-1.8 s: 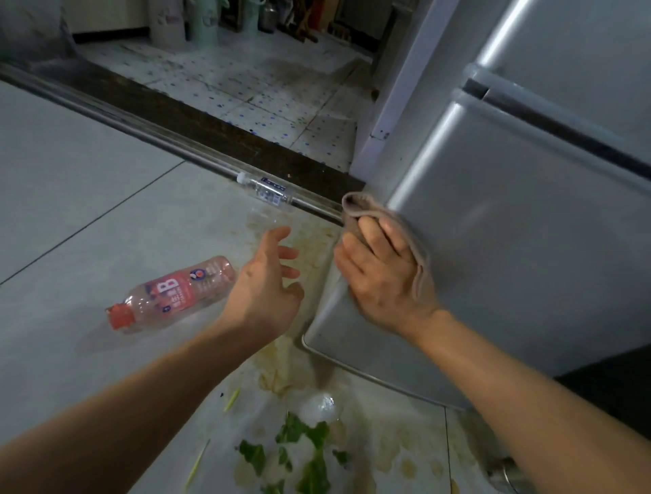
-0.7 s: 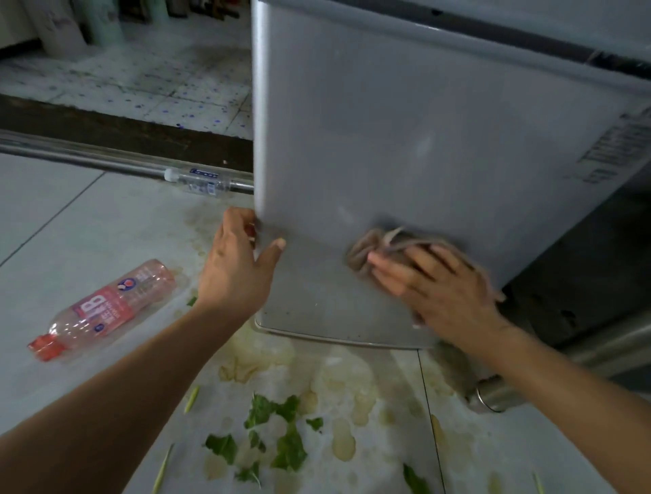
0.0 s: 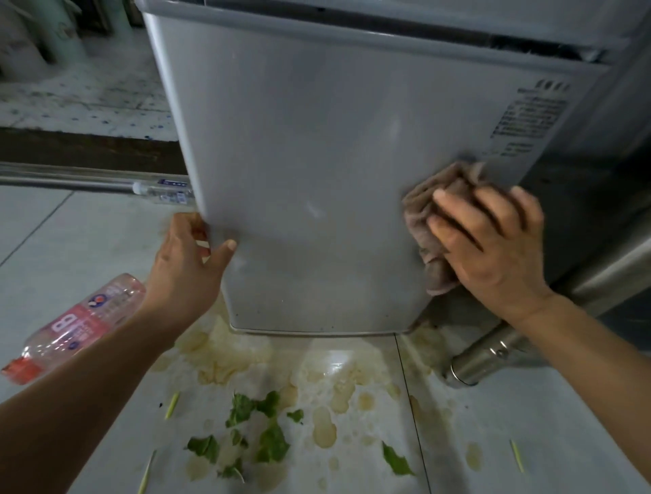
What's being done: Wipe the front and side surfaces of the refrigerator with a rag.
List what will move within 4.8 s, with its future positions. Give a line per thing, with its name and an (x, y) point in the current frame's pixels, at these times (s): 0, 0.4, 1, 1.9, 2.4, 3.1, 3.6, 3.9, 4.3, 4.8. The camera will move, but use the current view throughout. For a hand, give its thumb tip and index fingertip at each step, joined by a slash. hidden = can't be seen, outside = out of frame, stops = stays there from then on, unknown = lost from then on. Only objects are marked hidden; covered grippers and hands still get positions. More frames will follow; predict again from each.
brown cloth rag: (432, 209) (432, 270) (433, 284) (420, 284) (340, 326) (276, 310) (228, 291) (218, 242) (228, 312) (344, 322)
left hand: (232, 236)/(208, 225) (230, 237)/(207, 224) (230, 272)/(218, 263) (231, 271)/(218, 259) (234, 270)/(220, 264) (212, 307)/(226, 286) (165, 328)/(179, 308) (154, 327)/(173, 305) (156, 333)/(169, 314) (214, 313)/(224, 297)
right hand: (445, 223)/(434, 208) (424, 274)/(441, 265) (436, 276)/(465, 258) (400, 327)/(403, 292) (352, 333)/(312, 328) (293, 326)/(264, 320) (246, 325)/(230, 308) (233, 278)/(213, 258) (238, 341)/(214, 322) (360, 342)/(320, 335)

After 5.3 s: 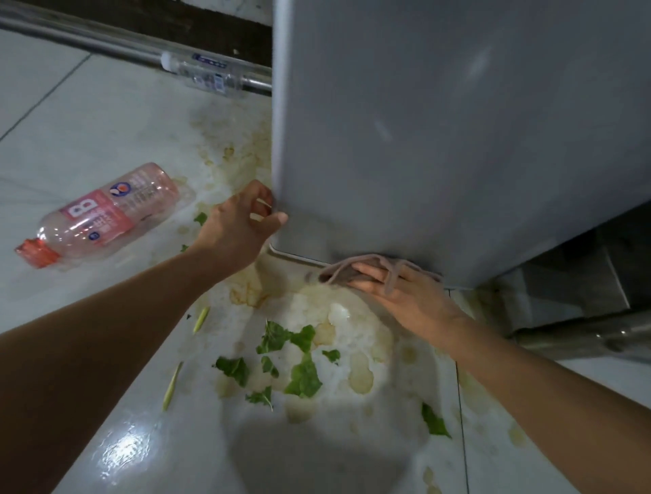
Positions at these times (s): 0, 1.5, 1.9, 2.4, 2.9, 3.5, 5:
brown cloth rag: (368, 267) (390, 266) (495, 282) (457, 294) (416, 288) (299, 267) hidden
left hand: (283, 212)/(271, 208) (304, 211)/(271, 202) (302, 213)/(270, 202) (311, 215)/(279, 202) (309, 214)/(277, 203) (256, 233)/(274, 200) unknown
right hand: (385, 293)/(353, 288) (391, 259)/(416, 263) (513, 271)/(536, 261) (471, 292)/(474, 275) (451, 287)/(451, 280) (321, 272)/(323, 262) unknown

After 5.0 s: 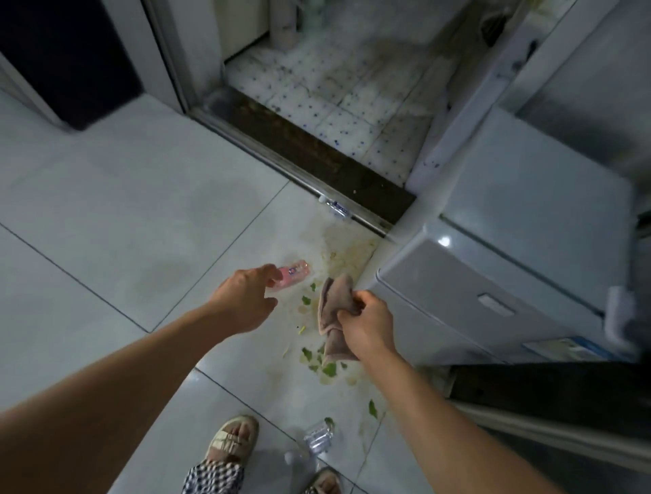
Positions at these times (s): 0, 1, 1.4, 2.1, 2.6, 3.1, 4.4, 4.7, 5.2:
brown cloth rag: (337, 311) (389, 196) (489, 163) (492, 166) (464, 211) (470, 213) (413, 241) (450, 187) (476, 156)
left hand: (274, 296)/(281, 272) (253, 81)/(279, 75) (383, 45)/(407, 50) (451, 80)/(467, 96) (447, 139)/(487, 147) (454, 148)/(479, 150) (456, 154)/(486, 138) (466, 134)/(499, 115) (470, 129)/(500, 109)
right hand: (344, 310)/(343, 295) (399, 191)/(409, 183) (498, 162)/(506, 158) (485, 170)/(503, 174) (421, 208)/(475, 212) (438, 213)/(471, 213) (392, 244)/(412, 238) (440, 194)/(463, 177) (454, 179)/(472, 146)

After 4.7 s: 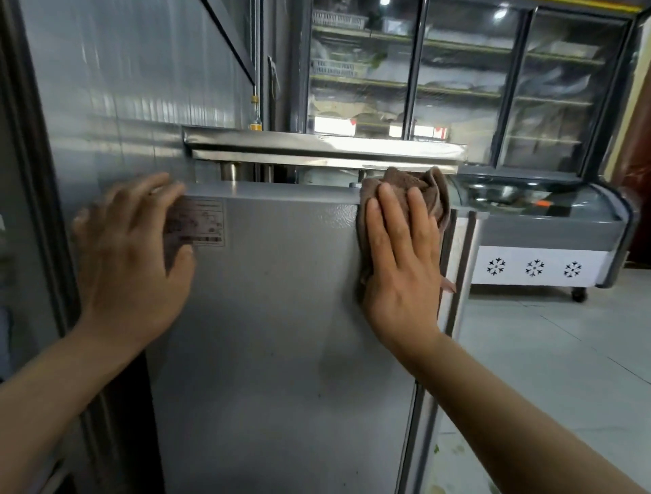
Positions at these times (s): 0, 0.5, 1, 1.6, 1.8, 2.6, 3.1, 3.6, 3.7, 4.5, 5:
brown cloth rag: (405, 204) (313, 196) (252, 198) (159, 173) (158, 188) (253, 265) (346, 235) (432, 277) (443, 256) (398, 382) (357, 340)
left hand: (189, 245)/(177, 187) (157, 250)/(152, 189) (148, 290)/(122, 209) (91, 302)/(51, 225) (87, 326)/(53, 258) (174, 364)/(139, 311) (204, 362)/(133, 320) (208, 391)/(138, 347) (207, 389)/(136, 346) (191, 421)/(157, 401) (197, 422)/(161, 402)
right hand: (380, 243)/(382, 192) (292, 267)/(276, 209) (239, 273)/(209, 221) (154, 241)/(124, 196) (148, 262)/(133, 237) (242, 333)/(213, 286) (324, 290)/(311, 238) (410, 325)/(404, 273) (421, 301)/(421, 249) (372, 429)/(373, 391) (322, 380)/(322, 339)

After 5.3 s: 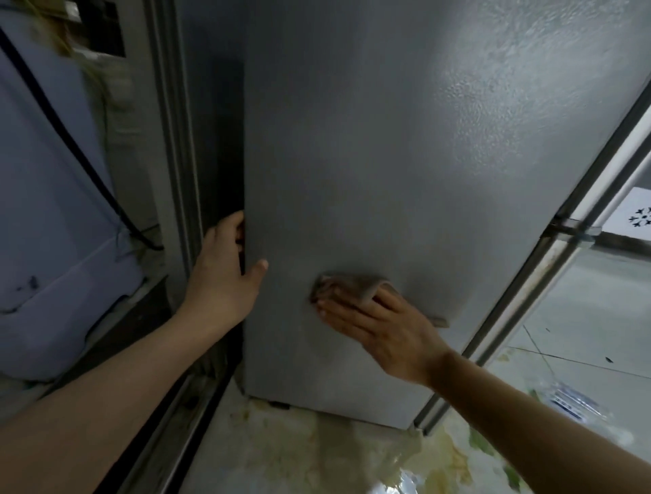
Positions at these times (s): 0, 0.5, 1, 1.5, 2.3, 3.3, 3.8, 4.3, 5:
brown cloth rag: (351, 290) (311, 274) (280, 268) (258, 217) (317, 290) (467, 278) (502, 299) (420, 385) (400, 378)
left hand: (267, 254)/(248, 207) (255, 280)/(249, 225) (227, 295)/(218, 250) (214, 313)/(205, 271) (262, 320)/(246, 268) (268, 332)/(250, 275) (266, 331)/(249, 292) (271, 349)/(251, 302) (268, 353)/(244, 306)
right hand: (364, 327)/(328, 299) (317, 313)/(282, 285) (288, 306)/(256, 283) (243, 259)/(240, 245) (315, 331)/(286, 300) (449, 313)/(442, 281) (478, 325)/(484, 294) (428, 425)/(401, 395) (429, 401)/(382, 392)

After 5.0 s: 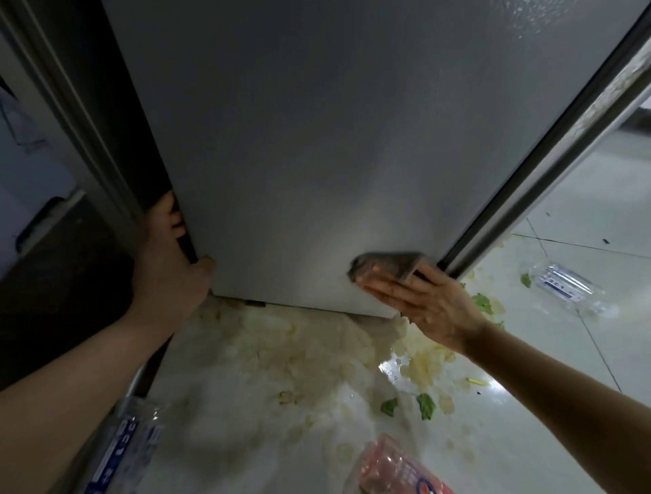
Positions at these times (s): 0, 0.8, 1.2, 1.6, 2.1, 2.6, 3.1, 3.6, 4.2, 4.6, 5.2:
brown cloth rag: (387, 268) (278, 189) (234, 231) (219, 225) (235, 285) (267, 284) (372, 301) (291, 292) (424, 299) (508, 259) (420, 305)
left hand: (224, 247)/(179, 188) (208, 269)/(190, 212) (193, 276)/(190, 221) (168, 291)/(160, 243) (186, 301)/(182, 252) (215, 296)/(203, 241) (222, 295)/(201, 238) (222, 317)/(233, 271) (268, 323)/(306, 276) (361, 282)/(388, 255) (370, 271)/(401, 254)
right hand: (418, 290)/(365, 283) (283, 220)/(245, 197) (253, 260)/(213, 242) (225, 267)/(202, 252) (256, 314)/(217, 303) (294, 308)/(245, 307) (432, 318)/(361, 320) (335, 311)/(279, 310) (443, 328)/(434, 314) (505, 279)/(541, 238) (421, 302)/(445, 288)

